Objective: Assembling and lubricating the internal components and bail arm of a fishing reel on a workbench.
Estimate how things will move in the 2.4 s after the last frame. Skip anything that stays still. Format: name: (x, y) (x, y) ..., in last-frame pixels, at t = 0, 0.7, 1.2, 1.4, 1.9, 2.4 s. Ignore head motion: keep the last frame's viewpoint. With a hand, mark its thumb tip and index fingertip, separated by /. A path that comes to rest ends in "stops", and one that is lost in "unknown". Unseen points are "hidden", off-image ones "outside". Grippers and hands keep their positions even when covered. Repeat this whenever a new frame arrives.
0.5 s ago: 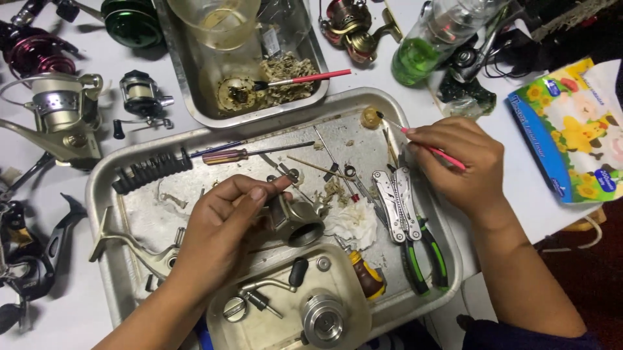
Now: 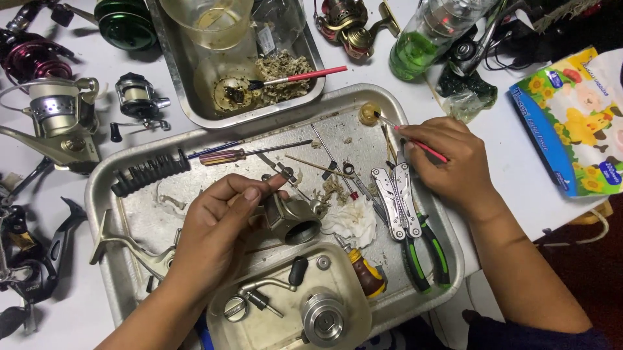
thin red-handled brush: (413, 139) (395, 148) (395, 148) (395, 148) (395, 148) (387, 141)
silver folding multitool: (396, 199) (390, 200) (394, 218) (392, 238) (381, 250) (381, 255)
gray metal reel rotor: (289, 218) (284, 212) (273, 207) (274, 206) (272, 202) (254, 193)
left hand: (257, 192)/(261, 199) (249, 188)/(255, 190) (233, 179)/(237, 181) (231, 180)/(231, 182) (224, 178)/(228, 178) (196, 169)/(203, 168)
right hand: (411, 143)/(399, 133) (381, 215)/(389, 171) (388, 236)/(381, 191) (390, 262)/(387, 213) (376, 279)/(375, 226) (389, 170)/(402, 170)

